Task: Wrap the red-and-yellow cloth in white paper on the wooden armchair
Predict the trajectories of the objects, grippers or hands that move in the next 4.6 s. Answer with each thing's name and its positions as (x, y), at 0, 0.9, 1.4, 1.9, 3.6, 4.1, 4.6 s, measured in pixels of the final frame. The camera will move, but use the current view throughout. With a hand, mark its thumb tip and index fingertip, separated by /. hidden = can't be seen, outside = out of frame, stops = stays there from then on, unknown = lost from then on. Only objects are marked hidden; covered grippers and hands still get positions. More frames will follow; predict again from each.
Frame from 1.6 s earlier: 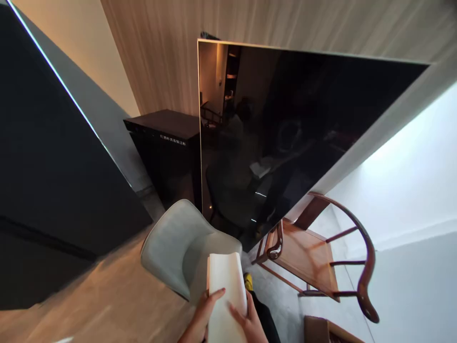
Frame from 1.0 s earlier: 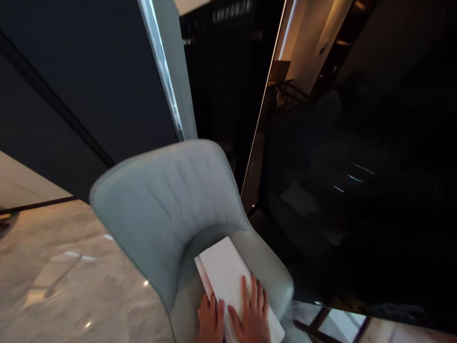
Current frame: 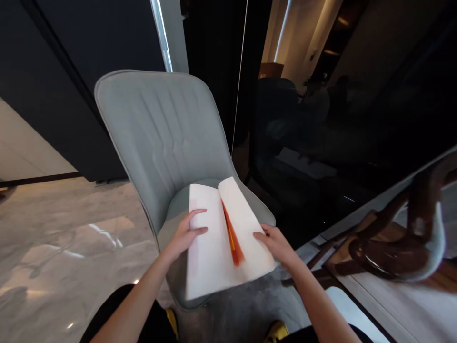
stack of white paper sheets with red-and-gold squares: (225, 238) (223, 241) (198, 243) (212, 212) (210, 229) (216, 221) (219, 224)
left hand: (205, 228)/(205, 212) (200, 240)/(201, 246) (157, 246)/(166, 246) (137, 225)/(140, 213) (209, 253)/(201, 233) (204, 255)/(203, 240) (213, 255)/(210, 244)
right hand: (251, 234)/(250, 236) (258, 244)/(244, 230) (245, 250)/(230, 232) (275, 190)/(276, 186) (223, 236)/(224, 219) unknown

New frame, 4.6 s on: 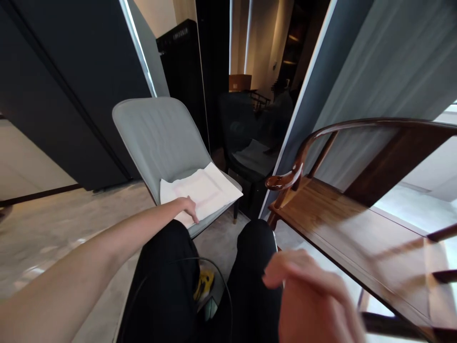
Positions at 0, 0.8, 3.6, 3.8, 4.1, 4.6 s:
left hand: (197, 214)/(196, 209) (184, 226)/(197, 210) (191, 296)/(194, 290) (152, 259)/(155, 251) (203, 223)/(201, 207) (201, 221)/(202, 211)
right hand: (282, 265)/(267, 250) (207, 222)/(202, 210) (199, 233)/(185, 211) (204, 226)/(194, 203) (218, 215)/(208, 205) (214, 216)/(208, 202)

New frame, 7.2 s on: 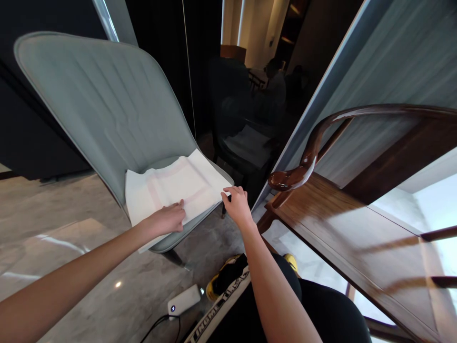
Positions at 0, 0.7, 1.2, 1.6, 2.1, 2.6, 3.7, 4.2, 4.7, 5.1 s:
stack of white paper sheets with red-and-gold squares: (175, 193) (176, 192) (179, 193) (180, 192) (180, 191) (181, 191) (204, 181) stops
single white paper sheet with red-and-gold square: hidden hidden hidden hidden hidden hidden (174, 182) (175, 186) hidden (427, 300)
right hand: (224, 193)/(222, 191) (202, 222)/(194, 206) (196, 216)/(191, 211) (198, 212)/(193, 215) (199, 205)/(191, 206) (195, 203)/(186, 201) (219, 190)/(209, 179) (249, 189)/(242, 176) unknown

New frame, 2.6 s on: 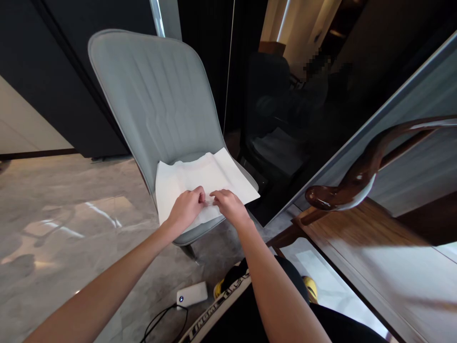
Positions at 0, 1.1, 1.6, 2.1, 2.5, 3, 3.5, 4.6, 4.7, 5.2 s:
stack of white paper sheets with red-and-gold squares: (203, 186) (227, 180) stops
single white paper sheet with red-and-gold square: hidden (202, 178) (208, 186) hidden outside (411, 335) (381, 311) (363, 301) (367, 304) (376, 267)
left hand: (203, 202)/(203, 202) (180, 200)/(193, 196) (122, 204)/(131, 194) (383, 269)/(354, 260) (360, 232)/(362, 241) (312, 235)/(339, 247) (325, 247)/(349, 263) (309, 240)/(323, 244) (312, 241)/(320, 245) (325, 229)/(312, 223)
right hand: (218, 202)/(209, 198) (244, 192)/(234, 180) (287, 201)/(282, 185) unknown

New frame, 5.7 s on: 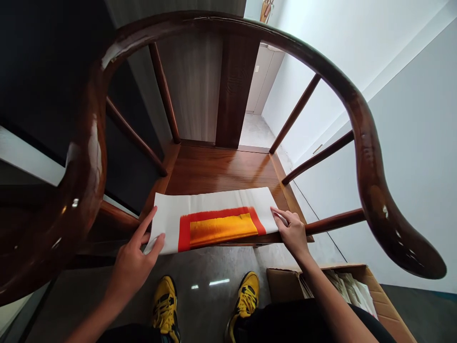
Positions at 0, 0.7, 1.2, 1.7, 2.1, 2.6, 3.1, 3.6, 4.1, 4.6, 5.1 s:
single white paper sheet with red-and-gold square: (218, 221) (224, 221) (226, 223) (225, 231) (233, 228) (234, 227) (236, 211) (237, 213) (232, 215) stops
left hand: (163, 234)/(155, 211) (155, 242)/(164, 233) (156, 247)/(164, 233) (166, 260)/(177, 244) (171, 267)/(178, 261) (169, 264)/(175, 258) (254, 220)/(249, 200) (218, 226)/(209, 205) (191, 223)/(180, 205) (189, 221)/(181, 202) (235, 238)/(234, 212)
right hand: (275, 214)/(271, 208) (277, 216)/(275, 210) (253, 213)/(272, 215) unknown

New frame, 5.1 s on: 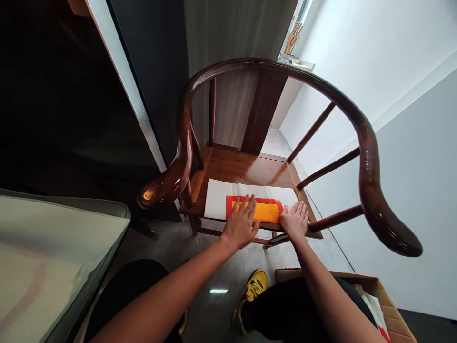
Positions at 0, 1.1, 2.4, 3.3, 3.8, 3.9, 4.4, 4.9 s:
single white paper sheet with red-and-gold square: (253, 205) (251, 200) (248, 195) (242, 187) (242, 185) (243, 186) (245, 185) (247, 190)
left hand: (257, 218)/(257, 200) (221, 201)/(206, 180) (225, 228)/(238, 218) (224, 208)/(225, 212) (223, 207)/(223, 210) (223, 205)/(221, 205) (228, 229)/(232, 209) (223, 226)/(244, 224)
right hand: (287, 207)/(300, 203) (286, 203)/(300, 199) (264, 234)/(246, 220) (249, 204)/(245, 200) (233, 211)/(239, 196) (233, 213)/(244, 195) (260, 212)/(267, 196) (258, 208)/(254, 194)

